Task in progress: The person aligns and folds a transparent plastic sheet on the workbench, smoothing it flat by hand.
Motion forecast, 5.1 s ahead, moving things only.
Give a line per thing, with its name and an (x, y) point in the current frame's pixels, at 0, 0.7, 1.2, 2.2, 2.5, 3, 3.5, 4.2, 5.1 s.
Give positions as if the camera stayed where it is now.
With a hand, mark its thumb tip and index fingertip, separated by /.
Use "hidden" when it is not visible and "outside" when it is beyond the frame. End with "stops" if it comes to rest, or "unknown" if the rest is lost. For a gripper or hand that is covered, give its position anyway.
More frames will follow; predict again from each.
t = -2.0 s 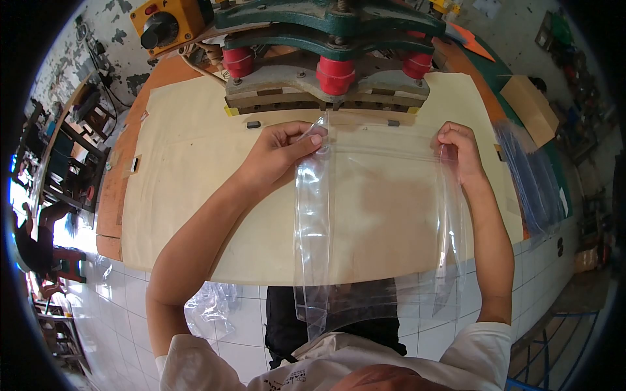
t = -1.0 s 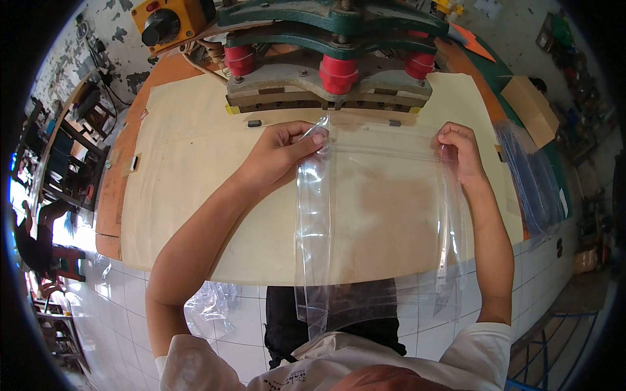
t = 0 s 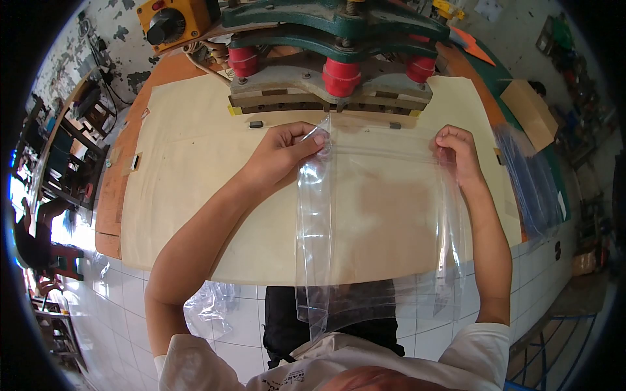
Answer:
transparent folded plastic sheet: (381, 222) (381, 222) (382, 222) (383, 224) (384, 230) (368, 218) (363, 213) (361, 226) (391, 225)
left hand: (323, 137)/(328, 142) (322, 136)/(328, 142) (322, 137)/(328, 142) (324, 141)/(328, 141) (326, 149)/(329, 146) (293, 124)/(297, 118) (277, 123)/(284, 116) (291, 127)/(295, 122) (340, 182)/(328, 130)
right hand: (440, 137)/(439, 144) (439, 138)/(438, 144) (439, 138)/(439, 144) (442, 138)/(440, 145) (449, 139)/(444, 142) (473, 130)/(446, 141) (471, 127)/(444, 139) (448, 141)/(440, 145) (466, 129)/(456, 135)

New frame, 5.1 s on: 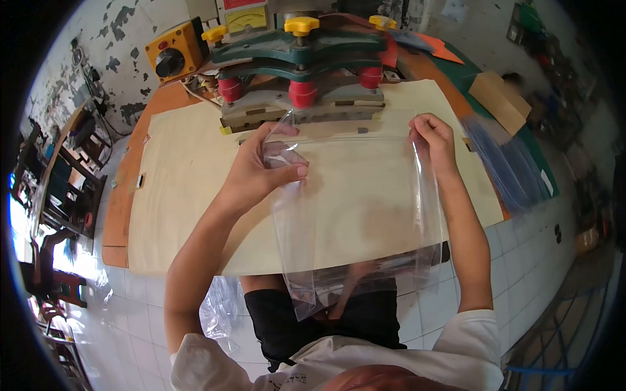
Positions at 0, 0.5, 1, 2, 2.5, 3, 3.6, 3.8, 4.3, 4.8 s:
left hand: (307, 171)/(296, 134) (298, 164)/(287, 136) (301, 165)/(292, 139) (302, 165)/(292, 139) (305, 165)/(296, 147) (312, 163)/(304, 156) (313, 160)/(305, 154) (312, 161)/(303, 156) (312, 162)/(305, 155) (317, 179)/(309, 169)
right hand: (417, 120)/(410, 127) (414, 122)/(407, 130) (414, 124)/(410, 130) (411, 122)/(408, 128) (407, 122)/(404, 129) stops

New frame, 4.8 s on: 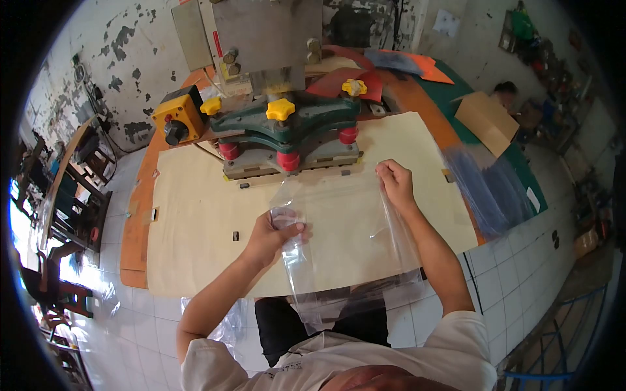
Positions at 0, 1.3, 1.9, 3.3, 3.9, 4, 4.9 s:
transparent folded plastic sheet: (346, 244) (360, 227) (344, 258) (338, 246) (341, 251) (340, 250) (335, 249)
left hand: (303, 225)/(297, 216) (305, 257)/(308, 240) (289, 279)/(274, 263) (321, 217)/(315, 188) (324, 212)/(323, 190) (325, 210)/(326, 189) outside
right hand: (380, 165)/(377, 172) (421, 139)/(416, 145) (384, 185)/(388, 188) (354, 200)/(361, 176) (346, 206)/(350, 182) stops

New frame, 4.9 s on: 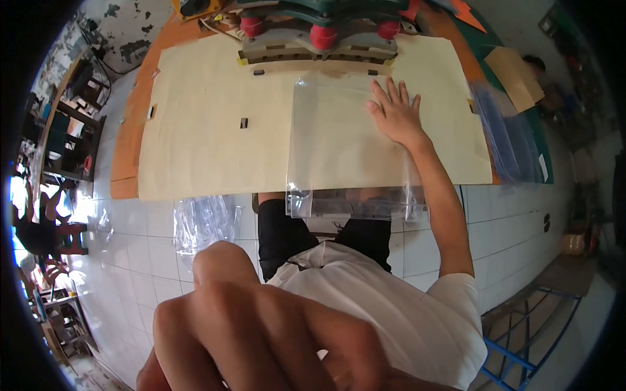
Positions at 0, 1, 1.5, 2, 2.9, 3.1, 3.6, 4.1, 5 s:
transparent folded plastic sheet: (352, 149) (355, 150) (366, 146) (390, 142) (365, 169) (348, 159) (342, 169) (343, 172) (266, 226)
right hand: (370, 104)/(376, 82) (384, 106)/(383, 89) (340, 231)/(335, 184) (407, 189)/(400, 168) (489, 156)/(469, 137) (432, 123)/(419, 123) (420, 122)/(409, 127) (425, 127)/(413, 129) (311, 220)/(310, 208)

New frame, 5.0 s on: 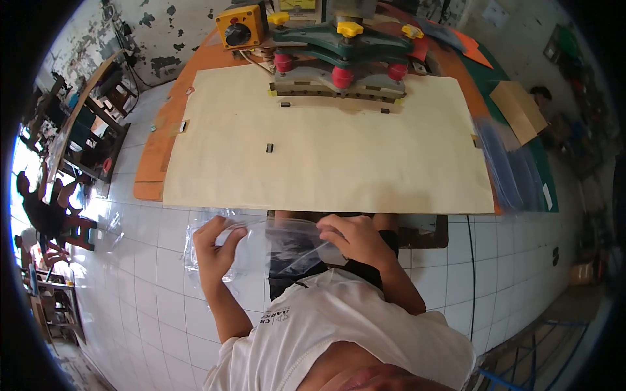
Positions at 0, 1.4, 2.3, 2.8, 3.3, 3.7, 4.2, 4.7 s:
transparent folded plastic sheet: (279, 246) (190, 252) (212, 245) stops
left hand: (242, 229)/(236, 227) (184, 281)/(183, 279) (239, 284)/(242, 283) (247, 300)/(247, 297) (224, 247)/(226, 240) (244, 116)/(248, 112) (234, 107)/(236, 104) (235, 107)/(237, 104)
right hand: (323, 235)/(323, 224) (326, 188)/(326, 185) (326, 183)/(326, 181) (354, 190)/(355, 194) (369, 195)/(380, 195) (411, 192)/(410, 190) (494, 180)/(503, 172) (500, 185)/(504, 180)

